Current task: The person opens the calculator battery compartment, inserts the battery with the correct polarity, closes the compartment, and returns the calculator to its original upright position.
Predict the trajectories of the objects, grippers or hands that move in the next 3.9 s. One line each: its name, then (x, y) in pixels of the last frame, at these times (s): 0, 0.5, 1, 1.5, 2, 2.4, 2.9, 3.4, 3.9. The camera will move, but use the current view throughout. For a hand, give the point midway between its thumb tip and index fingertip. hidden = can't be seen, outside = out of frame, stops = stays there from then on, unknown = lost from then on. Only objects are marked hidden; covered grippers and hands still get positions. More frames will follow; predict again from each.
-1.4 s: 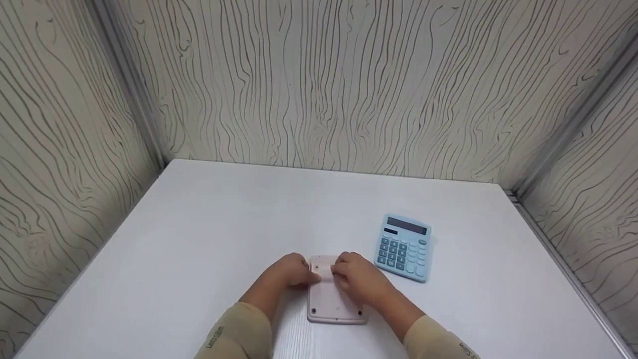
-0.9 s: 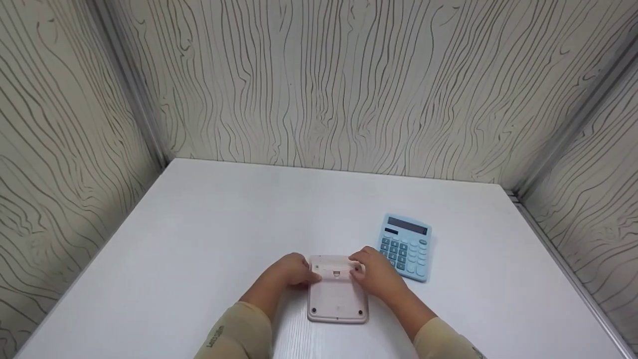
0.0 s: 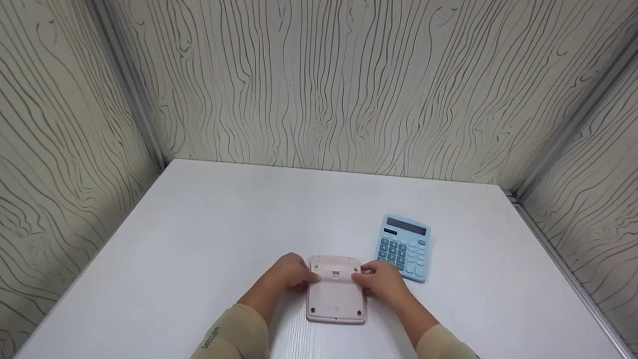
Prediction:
pink calculator: (336, 289) (334, 283) (330, 266) (326, 263) (333, 258) (335, 251) (332, 242) (329, 243) (323, 257)
left hand: (322, 286) (320, 280) (324, 255) (329, 250) (334, 244) (336, 240) (332, 232) (317, 232) (308, 251)
right hand: (362, 280) (362, 276) (358, 256) (343, 251) (352, 245) (347, 259) (347, 259) (352, 258) (350, 268)

